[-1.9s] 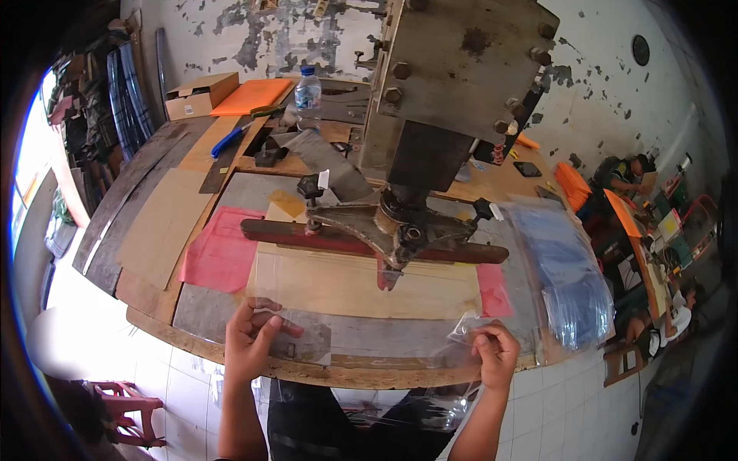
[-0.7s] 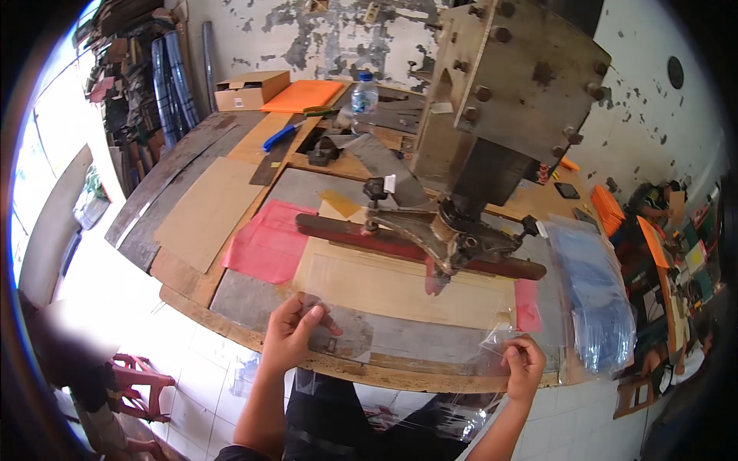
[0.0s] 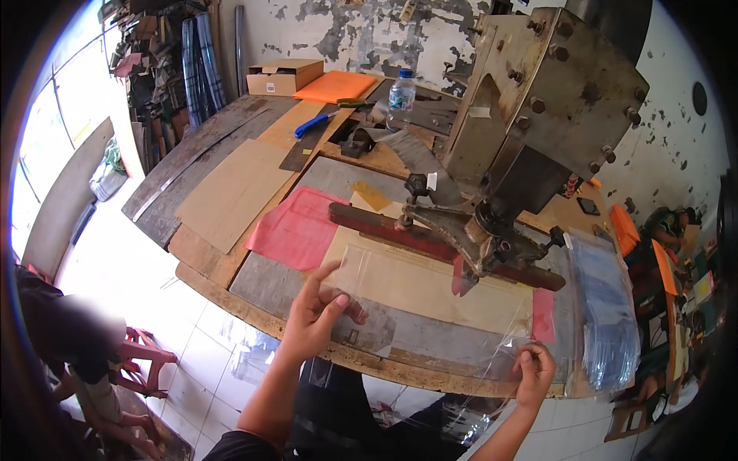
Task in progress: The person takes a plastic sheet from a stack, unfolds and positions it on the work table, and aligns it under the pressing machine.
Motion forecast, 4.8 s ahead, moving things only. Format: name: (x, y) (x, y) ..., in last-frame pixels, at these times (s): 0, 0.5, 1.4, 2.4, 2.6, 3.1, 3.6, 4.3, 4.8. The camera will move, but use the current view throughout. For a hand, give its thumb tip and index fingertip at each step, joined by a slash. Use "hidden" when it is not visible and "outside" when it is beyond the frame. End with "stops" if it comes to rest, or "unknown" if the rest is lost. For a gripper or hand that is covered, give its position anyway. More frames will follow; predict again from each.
left hand: (344, 297)/(342, 266) (341, 299)/(326, 250) (343, 300)/(337, 257) stops

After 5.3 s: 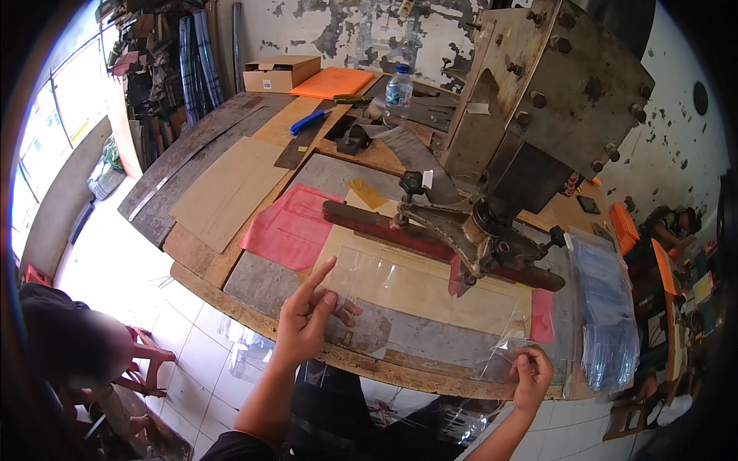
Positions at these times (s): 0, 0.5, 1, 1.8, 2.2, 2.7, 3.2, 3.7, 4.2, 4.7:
clear plastic sheet: (416, 349) (416, 349) (416, 347) (390, 362) (384, 369) (364, 400) (318, 390) (345, 397) (365, 413) (394, 445)
right hand: (522, 355)/(518, 353) (521, 355)/(517, 353) (520, 355)/(517, 353) (470, 412)/(471, 407) (464, 413)/(467, 407) (460, 437)/(442, 408) (389, 413)/(381, 401) (456, 425)/(453, 428) (456, 438)/(457, 433) (432, 456)/(452, 430)

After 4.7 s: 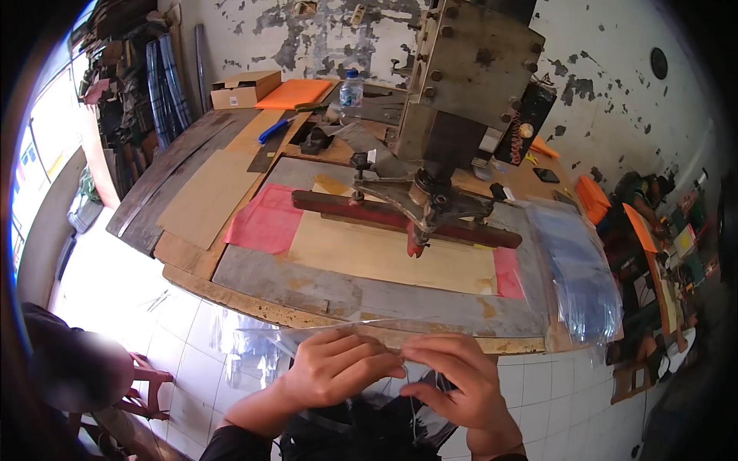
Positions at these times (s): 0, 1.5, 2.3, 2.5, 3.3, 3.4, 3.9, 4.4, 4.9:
clear plastic sheet: (369, 375) (409, 345) (395, 340) (402, 340) (398, 343) (397, 344) (397, 347) (399, 340) (410, 342)
left hand: (394, 369)/(392, 357) (357, 305)/(351, 299) (331, 294)/(342, 287) (348, 279)/(358, 268) (339, 271)/(340, 251) (339, 273)/(339, 250) (341, 276)/(339, 260) (335, 270)/(336, 254) (319, 269)/(319, 248)
right hand: (407, 383)/(417, 350) (498, 296)/(492, 297) (496, 293)/(490, 296) (492, 286)/(487, 291) (486, 286)/(481, 290) (486, 286)/(481, 290) (485, 287)/(481, 291) (496, 294)/(490, 298) (514, 298)/(509, 301)

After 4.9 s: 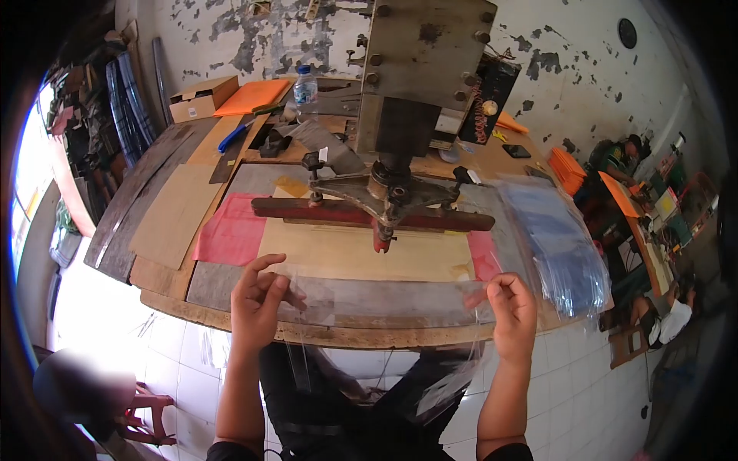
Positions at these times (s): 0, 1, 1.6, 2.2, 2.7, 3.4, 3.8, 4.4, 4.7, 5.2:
clear plastic sheet: (383, 343) (369, 348) (365, 346) (371, 343) (373, 340) (370, 341) (372, 342) (360, 348) (369, 343) (375, 342)
left hand: (282, 277)/(280, 256) (246, 272)/(247, 250) (244, 275)/(244, 253) (242, 274)/(241, 253) (243, 278)/(240, 256) (244, 277)/(241, 255) (246, 277)/(244, 257) (261, 281)/(261, 256) (273, 282)/(284, 269) (282, 287)/(289, 279)
right hand: (490, 286)/(484, 289) (480, 302)/(469, 290) (472, 312)/(474, 305) (485, 289)/(478, 285) (477, 293)/(476, 290) (476, 292)/(479, 290) (483, 291)/(483, 285) (477, 287)/(480, 276) (478, 285)/(480, 277) (481, 277)/(483, 277)

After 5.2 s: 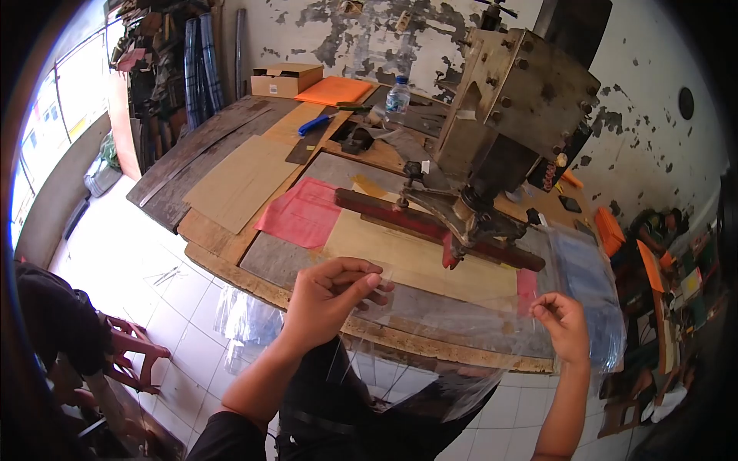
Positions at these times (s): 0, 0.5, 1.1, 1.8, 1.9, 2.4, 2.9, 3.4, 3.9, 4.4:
clear plastic sheet: (436, 346) (429, 346) (426, 351) (425, 355) (426, 361) (426, 336) (427, 328) (433, 321) (436, 314) (440, 311)
left hand: (371, 276)/(376, 271) (366, 262)/(366, 264) (350, 291)/(348, 291) (349, 326)/(348, 329) (345, 325)/(342, 326) (377, 252)/(369, 253) (375, 250)/(374, 247) (380, 246)/(385, 241) (384, 243)/(385, 239) (387, 241)/(389, 236)
right hand: (533, 308)/(534, 308) (527, 305)/(526, 305) (509, 333)/(507, 332) (496, 357)/(490, 358) (507, 357)/(504, 357) (496, 283)/(497, 284) (492, 281)/(493, 279) (499, 286)/(493, 276) (502, 282)/(497, 272) (502, 280)/(498, 268)

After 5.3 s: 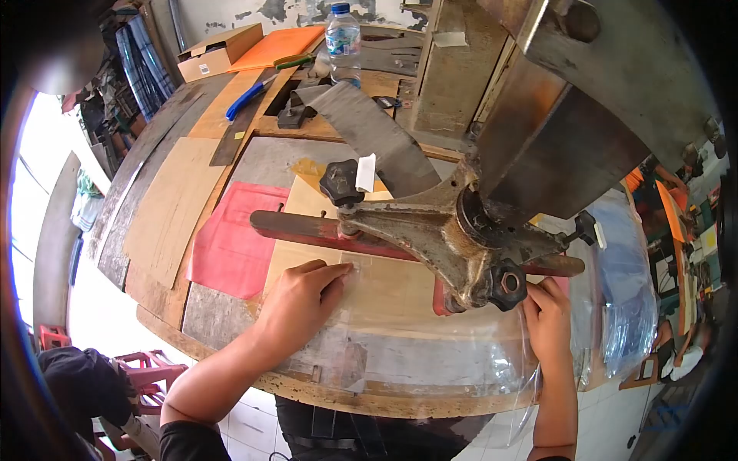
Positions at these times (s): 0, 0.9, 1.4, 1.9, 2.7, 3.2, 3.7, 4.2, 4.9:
clear plastic sheet: (421, 363) (424, 368) (428, 371) (432, 378) (433, 382) (436, 384) (431, 366) (433, 382) (431, 382)
left hand: (342, 283)/(347, 267) (342, 286)/(349, 268) (340, 288)/(348, 270) (321, 359)/(327, 337) (313, 367)/(312, 356) (313, 369)/(311, 355) unknown
right hand: (525, 295)/(520, 280) (529, 296)/(525, 282) (529, 303)/(522, 289) (550, 344)/(546, 327) (572, 365)/(557, 349) (574, 371)/(557, 357) (573, 370)/(556, 359) (568, 370)/(555, 360) (563, 369)/(552, 360)

